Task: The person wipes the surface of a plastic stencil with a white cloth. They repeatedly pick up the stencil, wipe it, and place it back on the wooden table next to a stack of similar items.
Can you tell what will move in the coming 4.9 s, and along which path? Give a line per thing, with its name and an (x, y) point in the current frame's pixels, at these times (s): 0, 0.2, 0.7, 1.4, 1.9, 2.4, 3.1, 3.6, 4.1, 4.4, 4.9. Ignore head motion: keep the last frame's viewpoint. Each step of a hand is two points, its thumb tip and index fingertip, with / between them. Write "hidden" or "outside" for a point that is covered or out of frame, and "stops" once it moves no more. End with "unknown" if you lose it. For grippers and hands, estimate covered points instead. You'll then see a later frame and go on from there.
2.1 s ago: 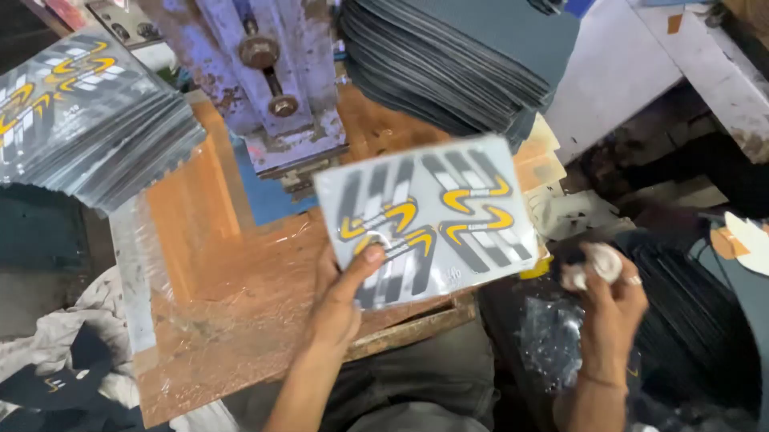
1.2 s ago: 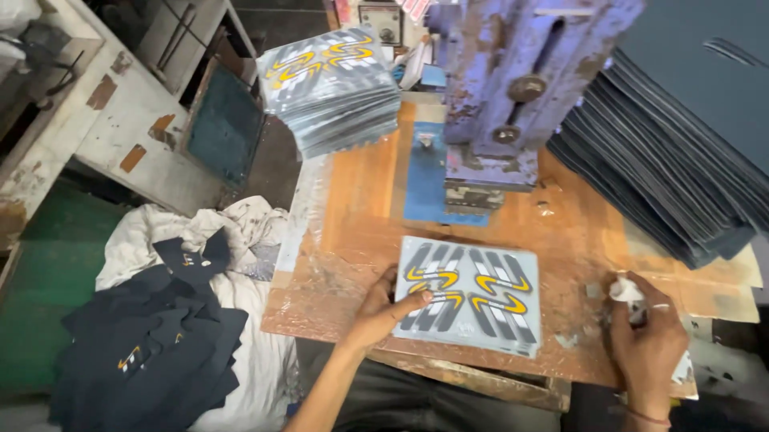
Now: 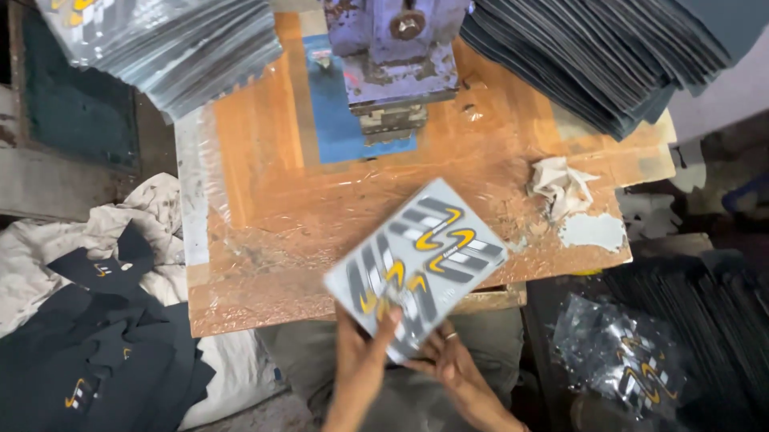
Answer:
crumpled white cloth: (561, 186) (561, 186) (561, 186) (551, 190) (603, 271) (579, 245) (568, 253) (496, 238) (605, 197) (623, 275) (608, 259)
small stack of printed plastic stencils: (417, 269) (427, 295) (468, 259) (474, 251) (480, 236) stops
clear stencil with yellow-black print: hidden hidden hidden (473, 251) (483, 237) (483, 237) (483, 237) (483, 237) (483, 237) (483, 237) (484, 251)
left hand: (394, 313)/(371, 287) (423, 373)/(399, 326) (409, 253)/(376, 189) (440, 305)/(448, 241) (454, 295)/(453, 231) (497, 203)/(487, 167) (493, 203)/(491, 178) (488, 201)/(484, 184) (489, 199)/(485, 188) (434, 202)/(429, 187) (459, 236)/(469, 230)
right hand: (452, 368)/(430, 310) (452, 355)/(457, 334) (511, 251)/(515, 223) (558, 223)/(552, 183) (607, 280)/(616, 251) (577, 250)/(578, 226) (568, 269)/(572, 258) (503, 258)/(497, 242) (616, 191)/(620, 187) (636, 273)/(635, 267) (623, 258)/(613, 247)

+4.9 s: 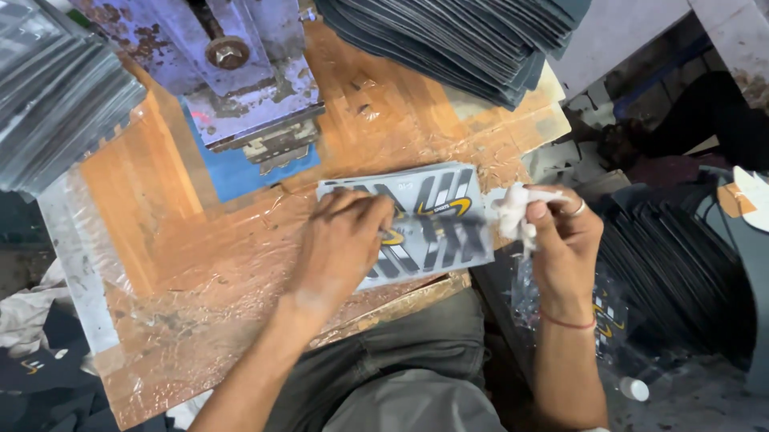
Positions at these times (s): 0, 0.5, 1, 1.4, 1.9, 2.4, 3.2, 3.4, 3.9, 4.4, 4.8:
crumpled white cloth: (519, 214) (545, 242) (476, 207) (456, 252) (413, 170) (500, 256) (465, 237) (437, 255) (430, 281) (504, 250) (456, 239)
clear stencil with yellow-black print: (406, 233) (238, 316) (194, 272) (194, 272) (194, 272) (194, 272) hidden hidden hidden hidden hidden
clear stencil with yellow-black print: hidden (399, 219) (399, 219) (399, 219) (399, 219) (409, 224) (186, 275) (186, 275) (186, 275) hidden hidden
clear stencil with yellow-black print: hidden hidden hidden hidden hidden hidden (393, 212) (393, 212) (393, 218) (166, 290) (154, 283)
left hand: (375, 224)/(384, 216) (200, 318)/(190, 304) (397, 186)/(366, 141) (395, 183)/(389, 159) (389, 184)/(386, 166) (386, 198)/(384, 196) (392, 186)/(380, 159) (387, 191)/(386, 167) (386, 191)/(383, 182) (242, 242)/(209, 200) (387, 184)/(376, 159)
right hand: (533, 209)/(524, 199) (559, 234)/(552, 223) (485, 208)/(487, 197) (468, 268)/(461, 250) (422, 169)/(432, 171) (507, 258)/(504, 249) (467, 251)/(472, 242) (451, 254)/(454, 252) (436, 280)/(425, 270) (516, 248)/(518, 238) (455, 263)/(454, 251)

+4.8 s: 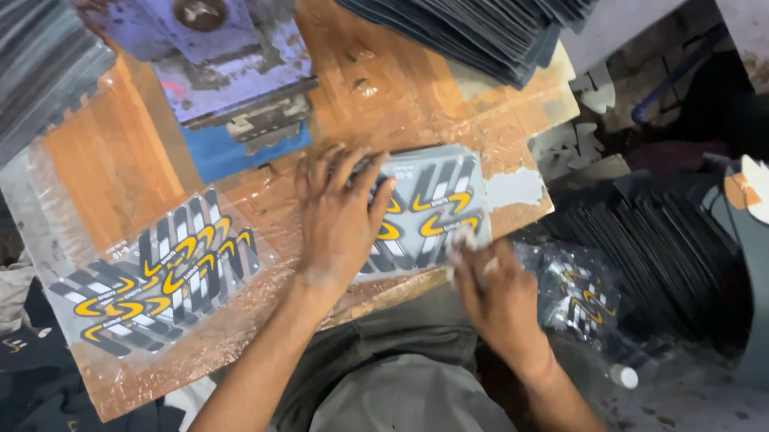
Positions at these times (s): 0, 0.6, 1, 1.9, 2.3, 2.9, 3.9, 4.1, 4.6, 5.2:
crumpled white cloth: (464, 244) (427, 261) (546, 273) (442, 247) (425, 283) (542, 279) (415, 167) (413, 238) (527, 295) (524, 281)
clear stencil with yellow-black print: (399, 214) (398, 222) (240, 303) (156, 287) (156, 287) hidden hidden hidden hidden hidden
clear stencil with yellow-black print: hidden hidden (402, 219) (402, 219) (402, 219) (197, 271) (153, 287) stops
left hand: (392, 185)/(380, 157) (390, 187)/(387, 172) (199, 271)/(197, 256) (390, 190)/(388, 164) (387, 189)/(387, 169) (178, 250)/(164, 236) (393, 188)/(393, 157) (391, 188)/(392, 168) (371, 218)/(372, 209) (394, 222)/(386, 189)
right hand: (462, 268)/(461, 256) (430, 268)/(428, 260) (562, 274)/(564, 257) (448, 238)/(464, 245) (433, 270)/(438, 265) (549, 279)/(553, 263) (411, 178)/(420, 174) (414, 248)/(420, 250) (534, 291)/(535, 288) (532, 279)/(533, 275)

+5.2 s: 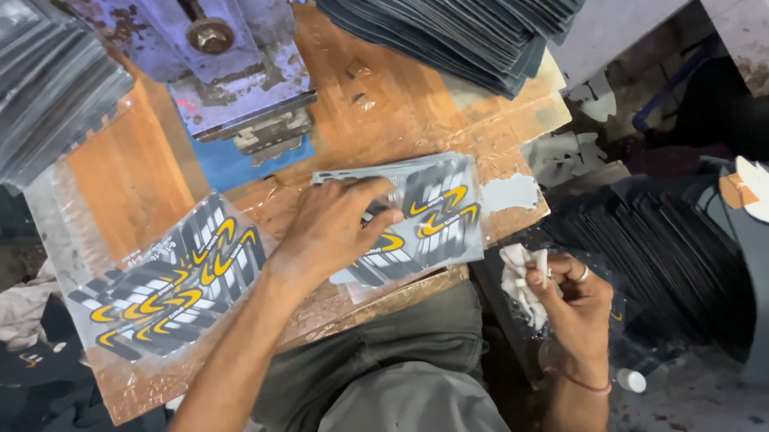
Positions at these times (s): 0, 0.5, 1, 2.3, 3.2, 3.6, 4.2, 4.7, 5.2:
crumpled white cloth: (524, 278) (526, 275) (534, 268) (504, 233) (464, 284) (399, 185) (547, 260) (459, 227) (407, 170)
clear stencil with yellow-black print: (399, 224) (373, 279) (169, 274) (169, 274) (169, 274) (169, 274) hidden hidden hidden
clear stencil with yellow-black print: hidden hidden (401, 214) (392, 206) (393, 209) (393, 209) (205, 258) (160, 259) (160, 259)
left hand: (395, 218)/(388, 186) (335, 279)/(340, 271) (155, 267)/(126, 230) (375, 185)/(357, 163) (394, 161)/(382, 157) (372, 163)/(373, 139) (194, 204)/(203, 199) (393, 179)/(378, 154) (385, 180)/(383, 165)
right hand: (532, 276)/(533, 272) (535, 270)/(537, 267) (543, 262)/(547, 258) (507, 245)/(512, 214) (479, 277)/(469, 265) (411, 203)/(410, 202) (555, 268)/(553, 255) (457, 243)/(463, 241) (409, 183)/(419, 182)

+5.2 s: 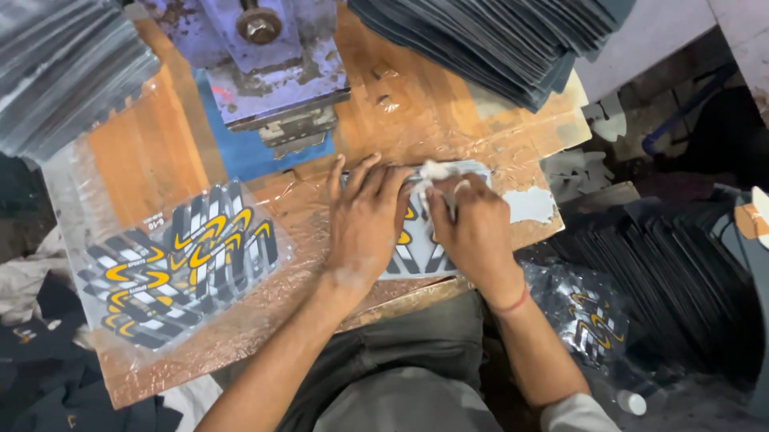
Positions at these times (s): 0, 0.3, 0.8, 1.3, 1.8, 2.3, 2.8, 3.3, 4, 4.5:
crumpled white cloth: (430, 180) (453, 282) (541, 293) (486, 221) (447, 175) (492, 287) (515, 267) (461, 270) (451, 288) (512, 291)
clear stencil with yellow-black print: (413, 221) (415, 228) (222, 271) (206, 259) (206, 259) (206, 259) hidden hidden hidden hidden
clear stencil with yellow-black print: hidden hidden (414, 222) (414, 222) (414, 222) (423, 227) (203, 260) (193, 267) stops
left hand: (408, 189)/(407, 174) (410, 189)/(403, 183) (193, 240)/(190, 222) (422, 183)/(409, 159) (406, 192)/(411, 165) (409, 188)/(410, 183) (270, 230)/(269, 185) (413, 189)/(403, 166) (409, 187)/(401, 172) (414, 185)/(401, 161)
right hand: (432, 193)/(442, 193) (467, 286)/(467, 275) (553, 296)/(552, 288) (483, 237)/(491, 241) (455, 177)/(455, 174) (509, 297)/(509, 284) (528, 272)/(529, 267) (458, 286)/(467, 282) (456, 301)/(458, 292) (523, 292)/(524, 289)

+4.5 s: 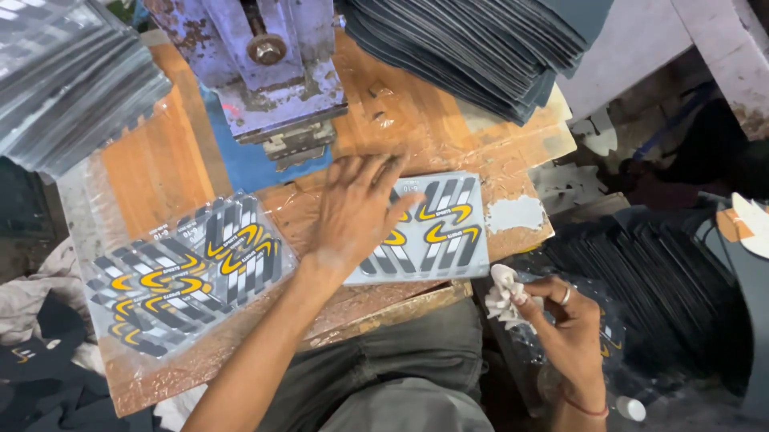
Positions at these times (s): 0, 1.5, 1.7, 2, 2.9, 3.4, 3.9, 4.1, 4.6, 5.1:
crumpled white cloth: (507, 296) hidden hidden (472, 289) (490, 283) (501, 270) (493, 283) (498, 284) (430, 252) (543, 257)
clear stencil with yellow-black print: (407, 229) (415, 242) (417, 243) (424, 240) (457, 191) (457, 191) (457, 192) (446, 198) (329, 182) (214, 251)
left hand: (412, 194)/(399, 171) (382, 213)/(389, 202) (363, 217)/(388, 190) (402, 206)/(389, 173) (396, 194)/(392, 169) (462, 261)/(460, 218) (470, 246)/(480, 214) (460, 230)/(471, 198) (278, 199)/(265, 173) (222, 294)/(220, 276)

